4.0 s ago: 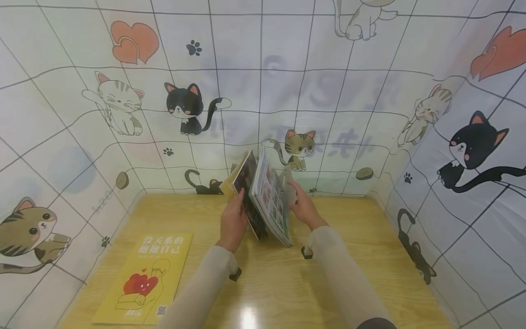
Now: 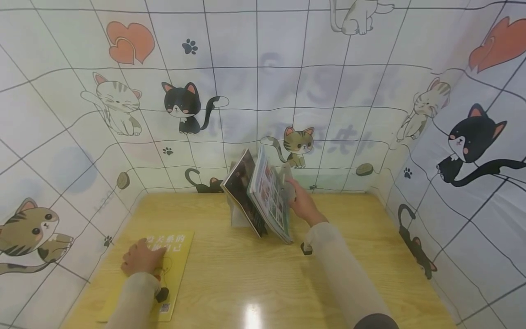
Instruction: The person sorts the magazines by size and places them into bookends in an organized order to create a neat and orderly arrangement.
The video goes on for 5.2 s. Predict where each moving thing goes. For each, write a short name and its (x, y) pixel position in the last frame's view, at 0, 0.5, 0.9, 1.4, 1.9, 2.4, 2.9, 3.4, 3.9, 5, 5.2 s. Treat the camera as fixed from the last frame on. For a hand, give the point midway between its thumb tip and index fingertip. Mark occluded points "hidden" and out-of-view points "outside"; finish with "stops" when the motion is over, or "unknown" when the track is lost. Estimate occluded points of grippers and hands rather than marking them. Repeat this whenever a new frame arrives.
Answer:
yellow magazine with red heart: (152, 273) (155, 272) (164, 271) (174, 273) (178, 272) (184, 273) (191, 269) (195, 264) (197, 260) (208, 243) (210, 240)
left hand: (159, 244) (153, 245) (149, 247) (152, 248) (157, 247) (163, 245) (166, 244) (168, 240) (169, 235) (178, 222) (180, 221)

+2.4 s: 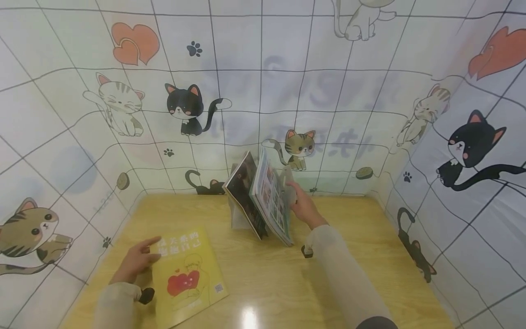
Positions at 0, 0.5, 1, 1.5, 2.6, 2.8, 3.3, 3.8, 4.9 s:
yellow magazine with red heart: (184, 275) (191, 271) (196, 266) (198, 262) (209, 244) (211, 241) (217, 235) (225, 232) (234, 224)
left hand: (163, 246) (166, 245) (168, 241) (169, 237) (179, 223) (181, 222) (189, 221) (196, 222) (208, 219)

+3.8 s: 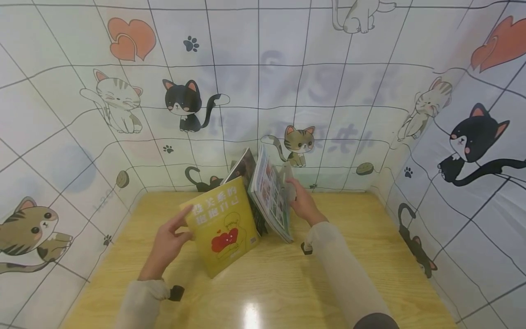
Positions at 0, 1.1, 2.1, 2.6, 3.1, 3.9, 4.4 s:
yellow magazine with red heart: (224, 228) (232, 221) (236, 199) (238, 194) (242, 193) stops
left hand: (195, 219) (207, 216) (216, 193) (222, 191) (229, 192) (236, 193) (238, 192)

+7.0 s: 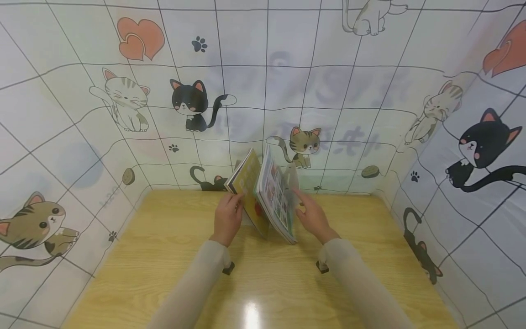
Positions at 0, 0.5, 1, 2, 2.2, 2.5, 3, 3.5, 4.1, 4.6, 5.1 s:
left hand: (246, 198) (244, 199) (245, 204) (245, 212) (244, 214) (244, 209) (247, 194) (246, 195) (243, 200) (242, 191) (232, 193)
right hand: (297, 199) (298, 199) (297, 202) (299, 208) (300, 210) stops

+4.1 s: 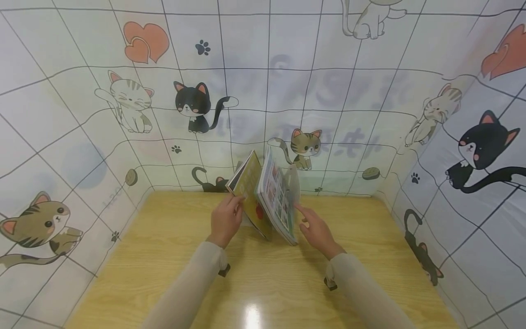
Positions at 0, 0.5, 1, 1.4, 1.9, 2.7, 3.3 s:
left hand: (245, 201) (243, 191) (234, 193) (234, 189) (242, 194) (246, 196) (248, 189)
right hand: (301, 214) (302, 215) (301, 214) (302, 205) (300, 198) stops

